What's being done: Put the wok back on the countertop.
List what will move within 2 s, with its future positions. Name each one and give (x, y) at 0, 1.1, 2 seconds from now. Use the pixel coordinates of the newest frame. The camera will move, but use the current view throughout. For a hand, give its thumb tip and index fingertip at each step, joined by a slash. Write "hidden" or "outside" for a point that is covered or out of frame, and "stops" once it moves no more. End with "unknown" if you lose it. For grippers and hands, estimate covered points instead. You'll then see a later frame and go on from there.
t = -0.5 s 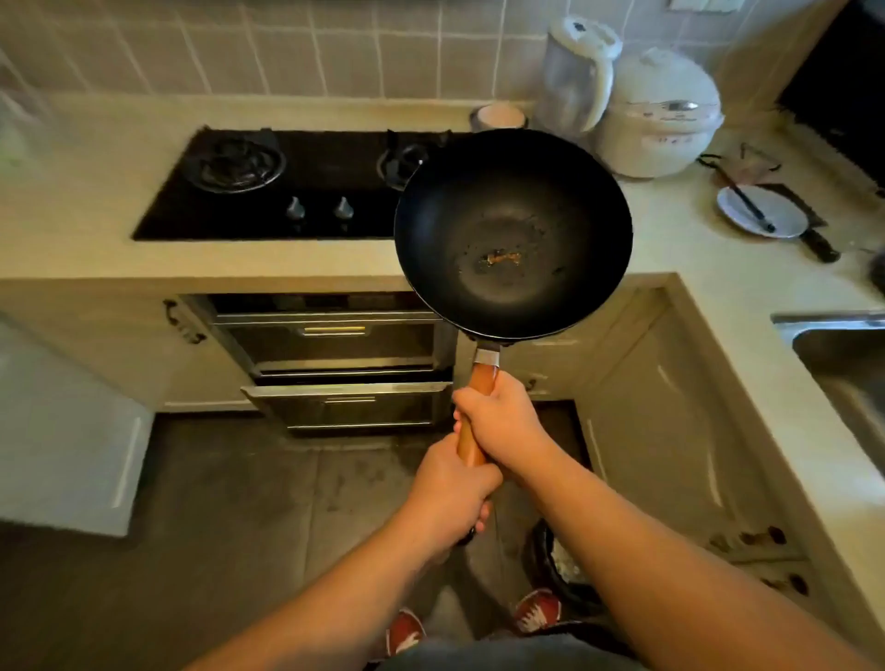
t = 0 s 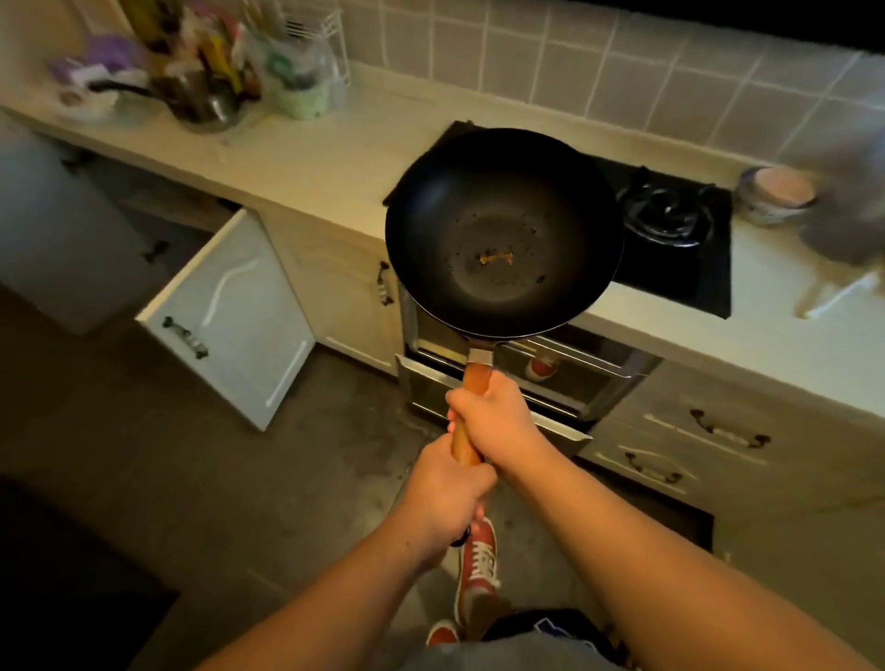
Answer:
black wok with wooden handle: (502, 241) (279, 99) (309, 88)
left hand: (484, 480)/(487, 471) (279, 247)/(277, 242) (279, 185)/(275, 182)
right hand: (451, 398)/(454, 398) (259, 211)/(256, 216) (279, 165)/(276, 170)

